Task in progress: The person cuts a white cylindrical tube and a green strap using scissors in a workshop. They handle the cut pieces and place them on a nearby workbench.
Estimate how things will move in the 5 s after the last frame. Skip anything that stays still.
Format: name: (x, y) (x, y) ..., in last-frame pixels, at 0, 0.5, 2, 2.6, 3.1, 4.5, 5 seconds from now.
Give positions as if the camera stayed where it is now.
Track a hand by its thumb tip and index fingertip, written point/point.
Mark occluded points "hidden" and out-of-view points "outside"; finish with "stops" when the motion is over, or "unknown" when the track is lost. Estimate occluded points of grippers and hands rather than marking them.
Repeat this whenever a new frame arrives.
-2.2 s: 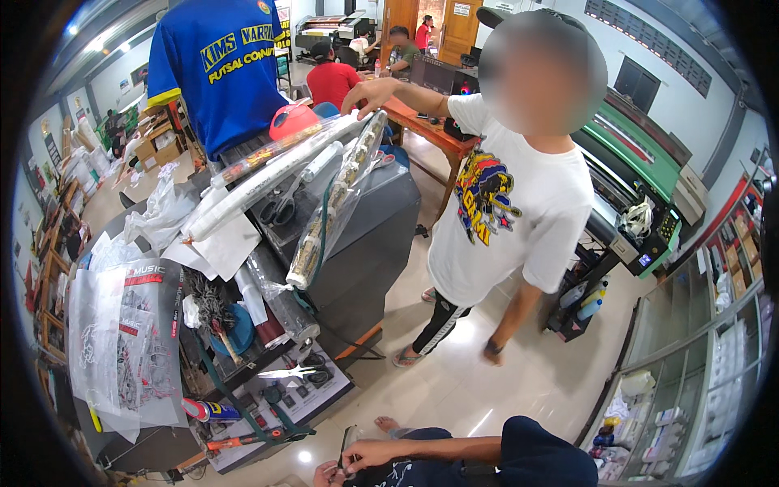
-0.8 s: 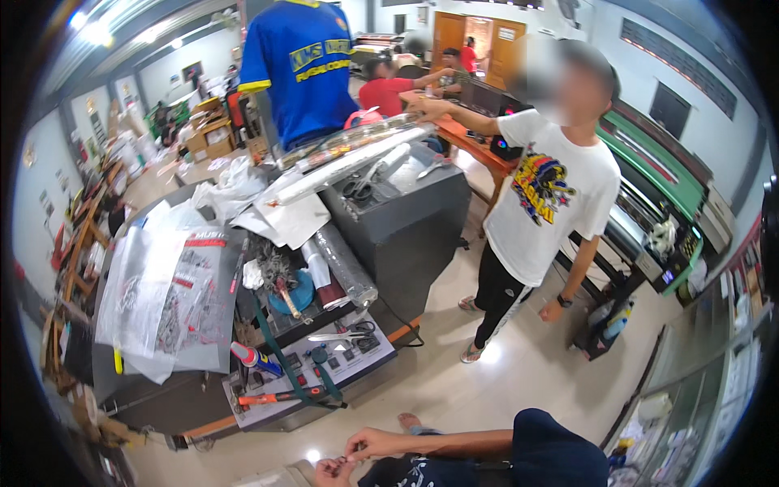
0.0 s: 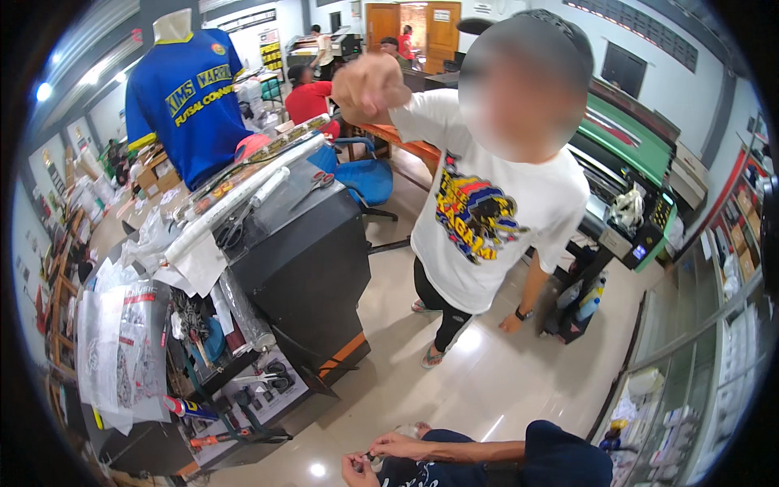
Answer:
white tube in clear plastic sleeve with green strap: (368, 463) outside hidden hidden hidden hidden hidden
left hand: (370, 455)/(364, 459) outside unknown
right hand: (371, 450)/(370, 453) outside unknown

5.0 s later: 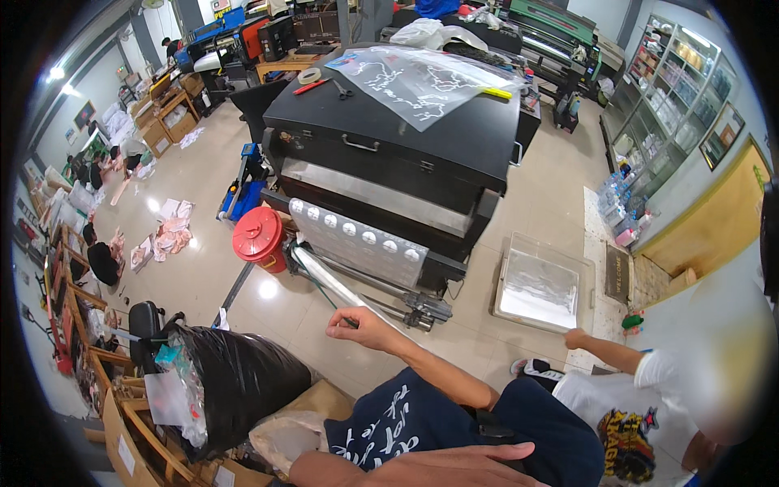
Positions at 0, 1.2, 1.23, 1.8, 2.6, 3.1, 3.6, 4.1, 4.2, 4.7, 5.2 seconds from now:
white tube in clear plastic sleeve with green strap: (338, 290) (170, 213) (171, 211) (155, 214) (174, 181) (165, 202) (156, 220) (155, 246) (154, 239) (175, 285) (218, 309)
left hand: outside (95, 142)/(97, 138) (96, 139)/(98, 136) (170, 214)/(174, 210) (169, 205)/(172, 203) (162, 216)/(168, 215) (160, 230)/(169, 229) (153, 225)/(161, 228) (151, 222)/(157, 228) (161, 240)/(165, 240) (221, 285)/(224, 287)
right hand: (329, 335)/(333, 335) (165, 213)/(169, 215) (164, 212)/(169, 214) (134, 210)/(135, 213) (162, 163)/(168, 162) (156, 186)/(163, 188) (148, 196)/(155, 200) (151, 240)/(157, 236) (152, 249)/(158, 248) (156, 282)/(158, 290) (186, 293)/(190, 302)

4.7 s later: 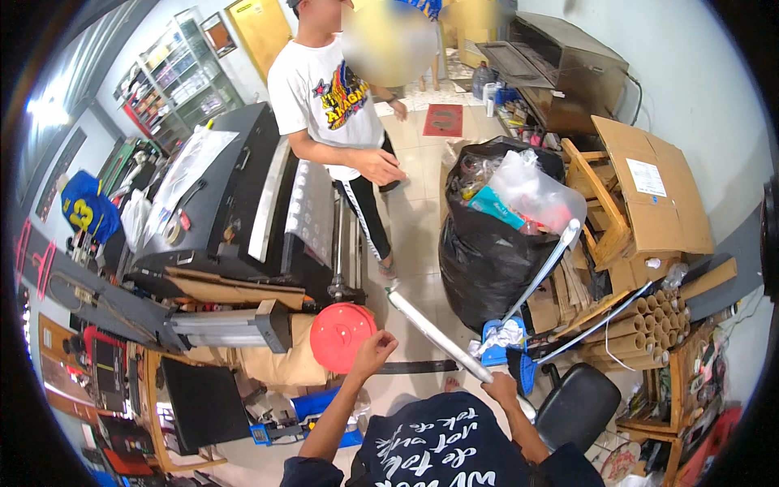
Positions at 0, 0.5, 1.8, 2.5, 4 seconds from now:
white tube in clear plastic sleeve with green strap: (454, 349) (423, 258) (392, 108) (360, 77) (228, 93)
left hand: (394, 346)/(391, 343) (391, 250)/(392, 253) (340, 140)/(341, 144) (335, 112)/(338, 115) (230, 99)/(227, 107)
right hand: (479, 386)/(487, 381) (437, 298)/(448, 301) (395, 111)/(401, 113) (365, 76)/(370, 77) (227, 95)/(226, 98)

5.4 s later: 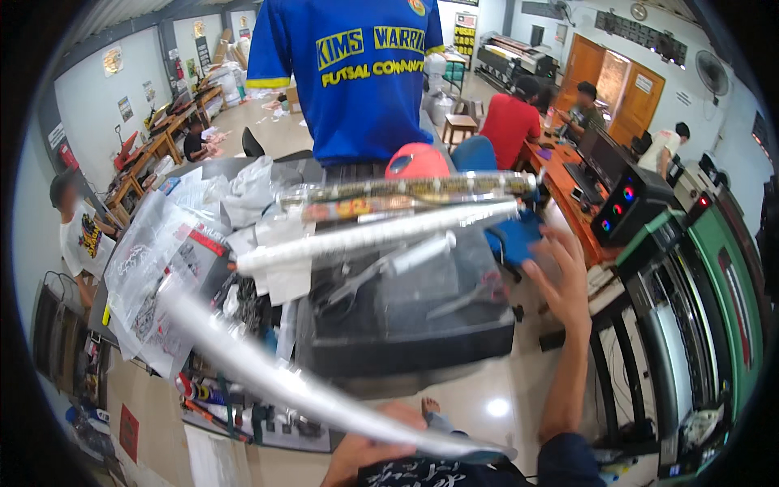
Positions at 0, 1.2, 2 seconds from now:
white tube in clear plastic sleeve with green strap: (304, 392) (356, 395) (340, 407)
left hand: (417, 451)/(420, 430) (452, 403)/(442, 375) (447, 411)/(430, 365)
right hand: (529, 268)/(538, 253) (485, 196)/(483, 168) (495, 291)/(472, 272)

